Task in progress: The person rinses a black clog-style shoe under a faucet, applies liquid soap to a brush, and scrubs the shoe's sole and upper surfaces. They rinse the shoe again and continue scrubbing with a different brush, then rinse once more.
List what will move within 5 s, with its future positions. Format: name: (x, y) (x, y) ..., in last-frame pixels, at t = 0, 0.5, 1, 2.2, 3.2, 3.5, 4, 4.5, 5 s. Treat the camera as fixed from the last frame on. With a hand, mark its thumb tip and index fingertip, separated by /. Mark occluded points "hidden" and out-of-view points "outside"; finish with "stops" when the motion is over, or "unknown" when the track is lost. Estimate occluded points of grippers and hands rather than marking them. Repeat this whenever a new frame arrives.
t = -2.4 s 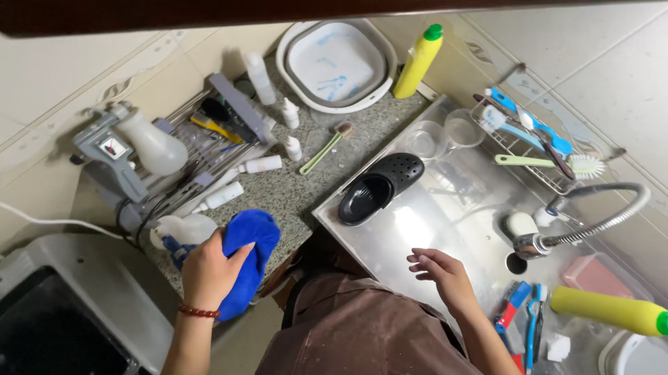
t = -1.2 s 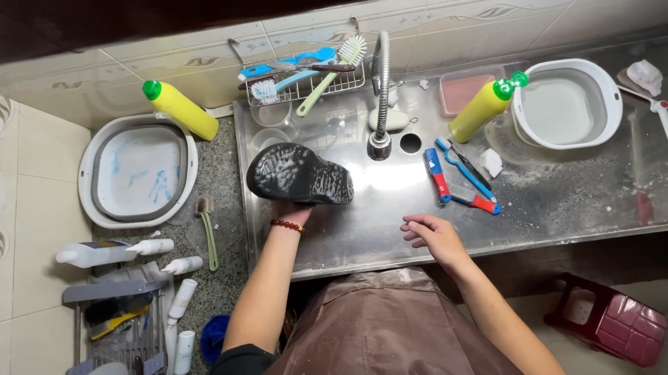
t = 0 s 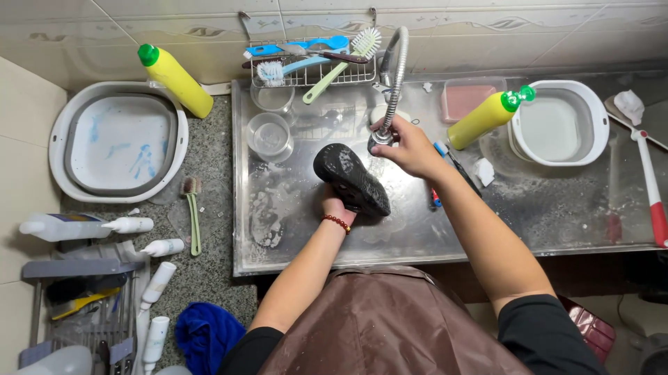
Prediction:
black clog shoe: (351, 179) (353, 171) (344, 168) (352, 177) (329, 180) (297, 177) (287, 181) (291, 181) (301, 184)
white and mint oval scrub brush: (388, 116) (388, 116) (388, 116) (388, 116) (383, 121) (370, 139) (351, 167) (353, 172) (349, 166)
flexible metal faucet: (396, 92) (385, 82) (380, 86) (390, 94) (397, 98) stops
left hand: (331, 179)/(346, 172) (328, 166)/(342, 163) (341, 158)/(349, 165) (337, 159)/(343, 150) (306, 187)/(304, 176) (285, 195)/(276, 183) (270, 197)/(262, 187) (274, 192)/(265, 185) (284, 197)/(277, 192)
right hand: (374, 151)/(375, 128) (363, 139)/(365, 115) (353, 145)/(358, 120) (370, 155)/(373, 133) (389, 132)/(392, 118) (372, 168)/(376, 150) (365, 166)/(356, 164) (341, 179)/(348, 154) (358, 136)/(349, 143)

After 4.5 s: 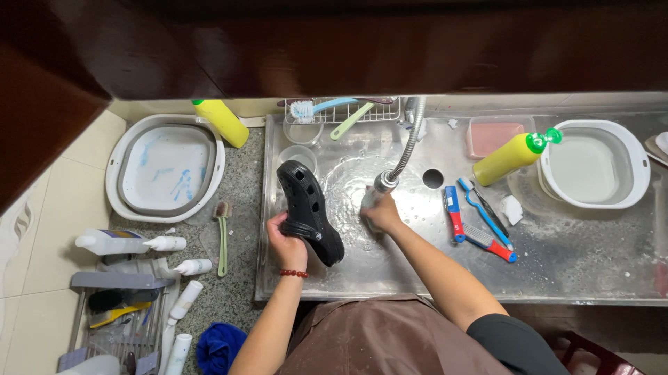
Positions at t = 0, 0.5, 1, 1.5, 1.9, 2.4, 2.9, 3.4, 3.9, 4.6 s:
black clog shoe: (310, 211) (319, 216) (324, 245) stops
white and mint oval scrub brush: (371, 205) (366, 201) (371, 208) (374, 202) (377, 201) (380, 200) (384, 199) (379, 200) (357, 198) (388, 193)
left hand: (294, 222)/(286, 215) (303, 227)/(296, 221) (320, 246)/(312, 235) (372, 186)/(368, 178) (389, 182)/(387, 169) (381, 193)/(377, 179) (378, 185)/(378, 179) (368, 183)/(373, 179) (364, 205)/(358, 188) (381, 184)/(379, 176)
right hand: (359, 212)/(367, 188) (375, 172)/(367, 178) (370, 187)/(368, 188) (380, 191)/(375, 183) (396, 180)/(386, 176) (383, 189)/(382, 196) (390, 195)/(385, 188) (390, 189)/(378, 189) (357, 176)/(359, 183) (402, 186)/(394, 180)

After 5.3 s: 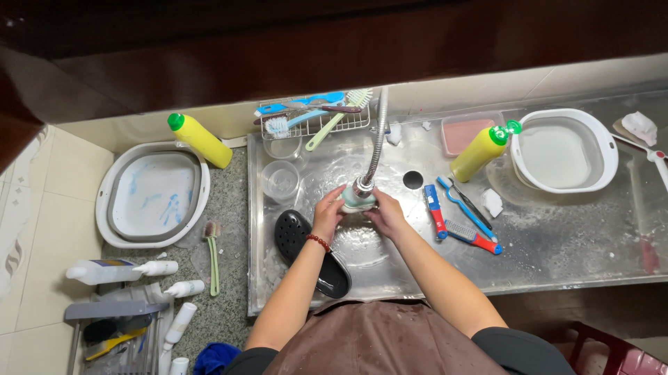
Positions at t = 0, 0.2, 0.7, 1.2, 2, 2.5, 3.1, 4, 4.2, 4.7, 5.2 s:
white and mint oval scrub brush: (357, 200) (360, 198) (365, 203) (332, 208) (329, 213) (353, 218) (359, 222) (360, 232) stops
yellow soap bottle with open green cap: (479, 153) (479, 153) (479, 153) (479, 153) (479, 153) (479, 153) (476, 147) (419, 210) (415, 215) (419, 218) (432, 187)
left hand: (342, 201)/(344, 186) (348, 201)/(348, 188) (349, 203)/(351, 188) (338, 224)/(320, 198) (336, 228)/(321, 198) (351, 232)/(353, 202) (358, 236)/(346, 212) (362, 248)/(355, 219) (362, 247)/(356, 218) (361, 247)/(356, 219) (356, 245)/(350, 215)
right hand: (375, 190)/(366, 192) (387, 188)/(377, 187) (388, 195)/(380, 191) (353, 193)/(342, 197) (397, 126)/(391, 133) (405, 189)/(415, 177) (458, 156)/(478, 143) (403, 227)/(392, 216) (392, 223)/(387, 217) (405, 227)/(390, 215) (433, 190)/(440, 165)

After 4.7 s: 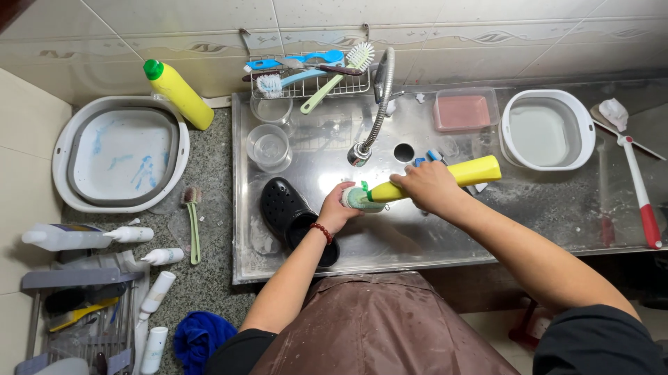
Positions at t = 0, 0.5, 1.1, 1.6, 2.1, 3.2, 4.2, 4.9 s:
black clog shoe: (295, 220) (295, 220) (295, 220) (311, 225) (327, 197) (343, 203) (352, 204) (354, 195)
white and mint oval scrub brush: (363, 199) (361, 198) (370, 196) (402, 197) (410, 201) (374, 175) (384, 171) (359, 193)
yellow soap bottle with open green cap: (438, 178) (454, 146) (487, 115) (494, 103) stops
left hand: (363, 215)/(357, 186) (359, 212)/(352, 182) (366, 210)/(361, 178) (314, 183)/(298, 163) (345, 180)/(312, 145) (361, 220)/(333, 169) (361, 225)/(349, 170) (358, 221)/(343, 167)
right hand: (413, 192)/(398, 180) (443, 154)/(451, 129) (473, 128)/(497, 115) (415, 186)/(390, 195) (413, 208)/(411, 183) (369, 181)/(370, 159) (375, 173)/(381, 149) (353, 206)/(356, 167)

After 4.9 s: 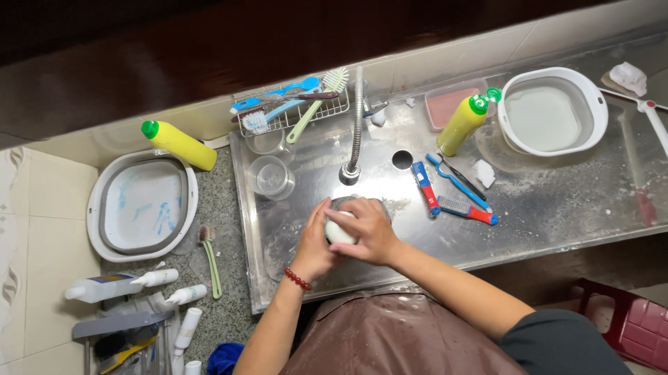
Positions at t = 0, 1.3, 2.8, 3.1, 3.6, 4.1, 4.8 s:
black clog shoe: (353, 219) (337, 221) (326, 234) (335, 233) (340, 229) (349, 224) (356, 215)
white and mint oval scrub brush: (340, 228) (372, 222) (353, 207) (363, 205) (354, 204) (360, 213) (367, 203)
left hand: (349, 251)/(327, 200) (339, 241)/(311, 197) (319, 263)/(301, 216) (319, 260)/(315, 212) (329, 259)/(333, 207) (366, 247)/(352, 192) (380, 233)/(354, 187)
right hand: (336, 241)/(334, 203) (368, 223)/(374, 199) (350, 212)/(353, 189) (362, 209)/(365, 188) (353, 219)/(353, 190) (359, 226)/(354, 191) (359, 223)/(360, 190)

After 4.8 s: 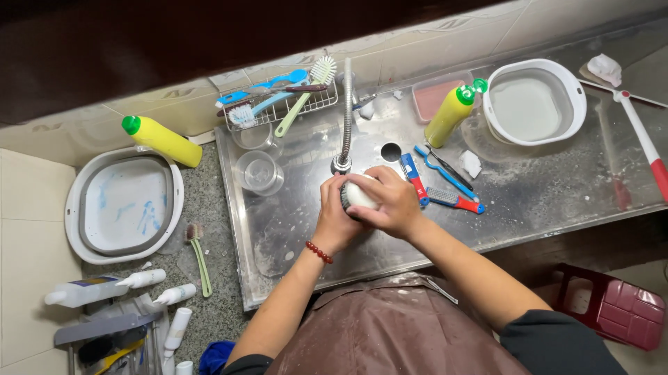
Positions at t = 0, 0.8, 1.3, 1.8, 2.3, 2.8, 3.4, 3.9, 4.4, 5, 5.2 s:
black clog shoe: (350, 206) (343, 207) (327, 213) (338, 230) (336, 229) (335, 215) (338, 219) (331, 225) (335, 225) (338, 223) (331, 226)
white and mint oval scrub brush: (361, 194) (375, 210) (343, 215) (347, 204) (343, 205) (329, 226) (326, 235) (347, 199) (341, 193) (348, 195) (340, 212)
left hand: (374, 224)/(347, 179) (359, 222)/(318, 180) (341, 227)/(306, 191) (342, 250)/(316, 204) (332, 252)/(324, 203) (330, 243)/(311, 198) (324, 241)/(309, 201) (321, 247)/(308, 208) (320, 240)/(317, 203) (324, 235)/(327, 197) (327, 236)/(325, 197)
right hand: (353, 213)/(353, 180) (361, 222)/(368, 194) (338, 224)/(339, 194) (332, 218)/(333, 189) (334, 220)/(330, 192) (326, 240)/(320, 211) (325, 241)/(320, 214) (328, 211)/(332, 190) (329, 209)/(328, 188) (337, 210)/(335, 187) (335, 226)/(330, 201)

